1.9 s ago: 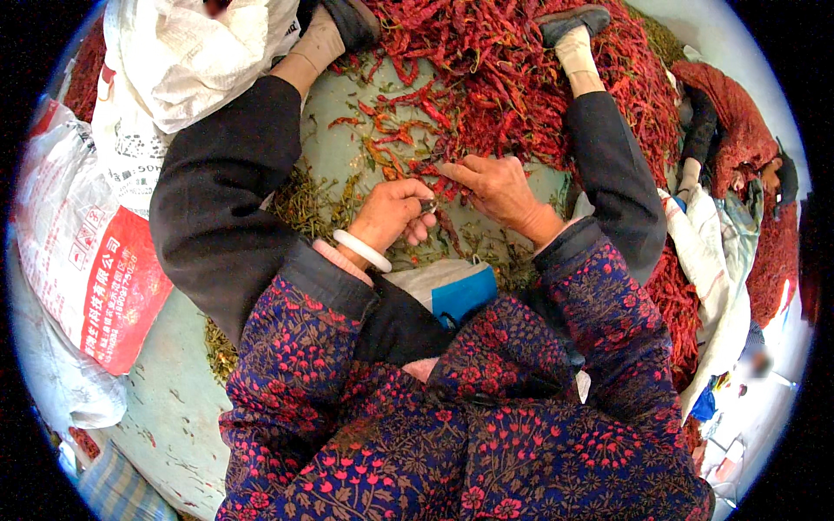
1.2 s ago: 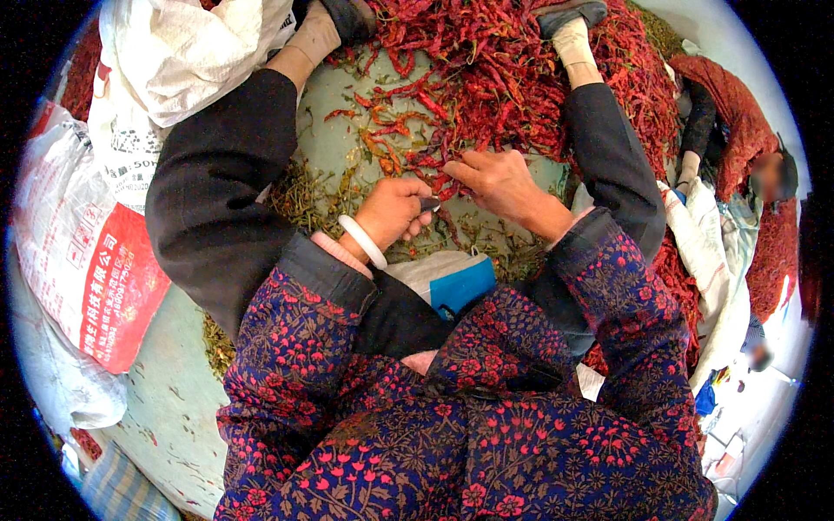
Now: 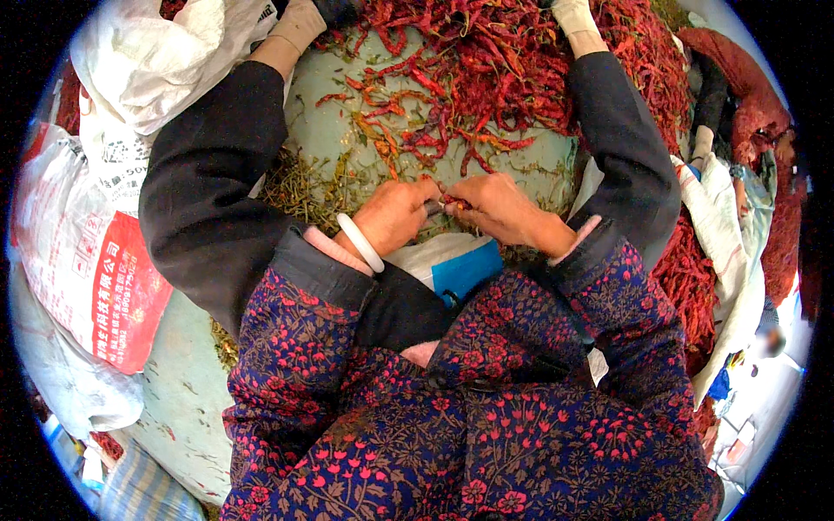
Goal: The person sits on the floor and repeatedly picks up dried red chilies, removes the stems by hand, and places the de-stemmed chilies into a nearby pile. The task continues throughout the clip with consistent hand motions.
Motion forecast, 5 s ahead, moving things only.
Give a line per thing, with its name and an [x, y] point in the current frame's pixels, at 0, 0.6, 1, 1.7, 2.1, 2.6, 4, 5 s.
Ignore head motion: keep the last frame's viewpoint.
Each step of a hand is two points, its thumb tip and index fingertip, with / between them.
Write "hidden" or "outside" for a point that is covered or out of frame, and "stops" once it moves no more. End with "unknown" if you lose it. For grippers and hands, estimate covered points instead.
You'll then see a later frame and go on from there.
bunch of dried red chilies: [456, 204] [461, 199] [458, 199] [485, 210] [505, 167] [474, 139] [469, 142] [455, 188]
left hand: [427, 208]/[434, 202] [423, 206]/[433, 203] [430, 195]/[426, 192] [334, 182]/[339, 176] [366, 173]/[376, 158] [400, 186]/[404, 180] [413, 142]/[424, 133] [417, 194]/[428, 181]
right hand: [453, 212]/[455, 201] [449, 207]/[455, 214] [440, 199]/[446, 201] [473, 178]/[463, 188] [484, 150]/[492, 152] [457, 118]/[467, 124] [440, 122]/[450, 118] [453, 186]/[450, 175]

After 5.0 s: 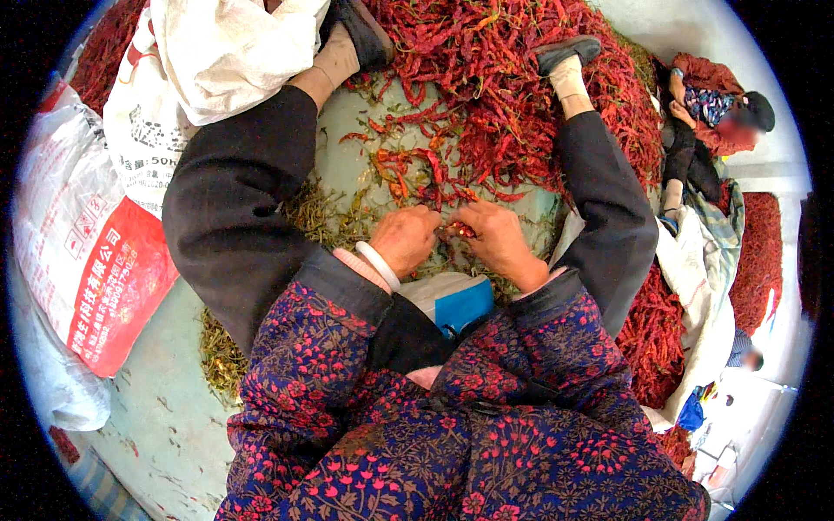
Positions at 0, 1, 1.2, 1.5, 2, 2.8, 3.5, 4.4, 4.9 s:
bunch of dried red chilies: [460, 231] [495, 196] [463, 177] [450, 180] [473, 210] [465, 258] [462, 254] [532, 221] [531, 223]
left hand: [424, 234]/[434, 223] [379, 242]/[388, 232] [374, 243]/[380, 234] [383, 231]/[387, 221] [443, 214]/[450, 214] [423, 257]/[425, 256] [431, 253]/[427, 250] [358, 212]/[368, 196] [377, 220]/[384, 208]
right hand: [458, 229]/[456, 219] [480, 163]/[478, 174] [439, 168]/[450, 171] [438, 169]/[454, 166] [458, 184]/[456, 188] [449, 259]/[453, 258] [445, 255]/[449, 256] [523, 186]/[522, 189] [692, 241]/[689, 244]

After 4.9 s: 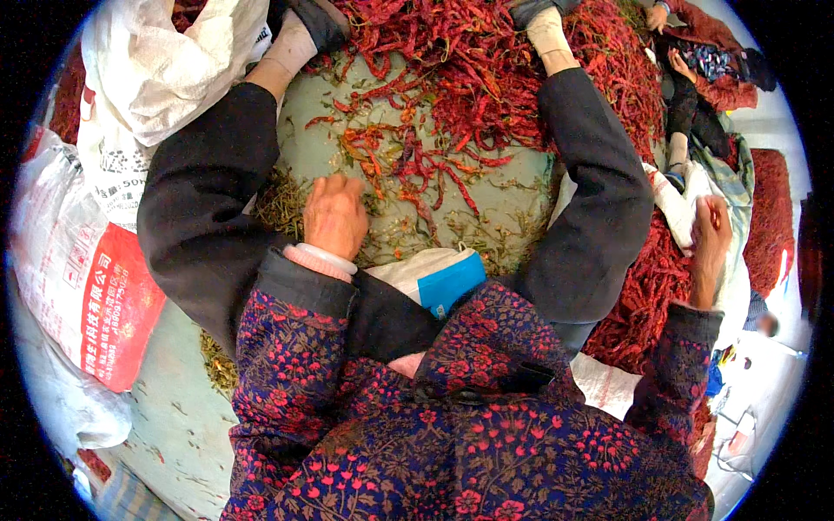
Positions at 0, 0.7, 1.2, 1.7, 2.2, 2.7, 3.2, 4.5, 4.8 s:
bunch of dried red chilies: [520, 188] [523, 191] [511, 173] [500, 159] [476, 182] [478, 192] [500, 197] [492, 163] [491, 161]
left hand: [351, 203]/[357, 189] [359, 205]/[365, 189] [362, 204]/[369, 185] [440, 173]/[464, 145] [446, 191]/[453, 174] [442, 200]/[448, 193] [393, 245]/[402, 243] [443, 167]/[450, 164] [431, 156]/[445, 145]
right hand: [702, 200]/[699, 202] [511, 156]/[516, 164] [503, 152]/[508, 158] [480, 159]/[483, 152] [461, 190]/[459, 185] [464, 196]/[462, 192] [479, 198]/[471, 196] [487, 136]/[478, 136] [483, 138]/[479, 138]

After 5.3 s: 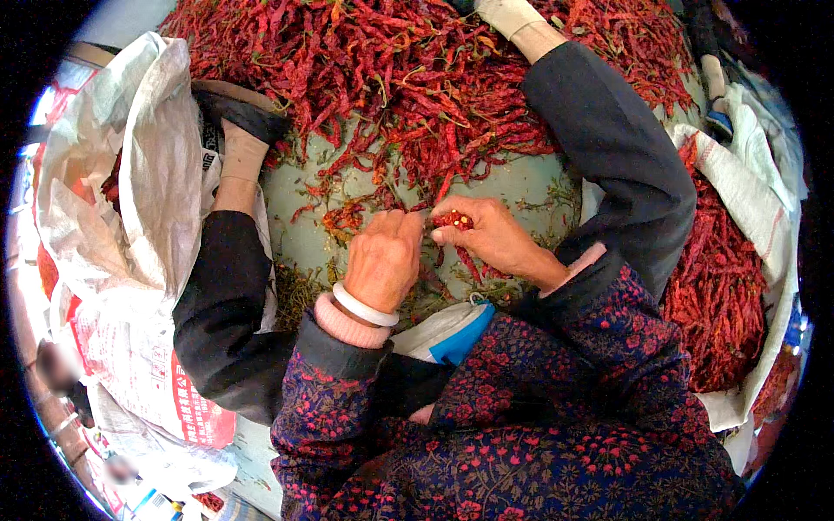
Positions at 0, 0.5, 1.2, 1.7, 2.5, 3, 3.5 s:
bunch of dried red chilies: [455, 228] [454, 244] [459, 273] [468, 319] [495, 224] [480, 230] [477, 235]
left hand: [413, 235]/[413, 235] [414, 254]/[414, 253] [422, 283]/[427, 278] [425, 349]/[445, 350] [389, 210]/[403, 175] [426, 131]/[426, 107] [440, 144]/[435, 124]
right hand: [438, 236]/[441, 227] [443, 252]/[445, 236] [451, 275]/[451, 266] [468, 348]/[460, 341] [453, 204]/[461, 212] [436, 223]/[444, 222] [432, 226]/[441, 229]

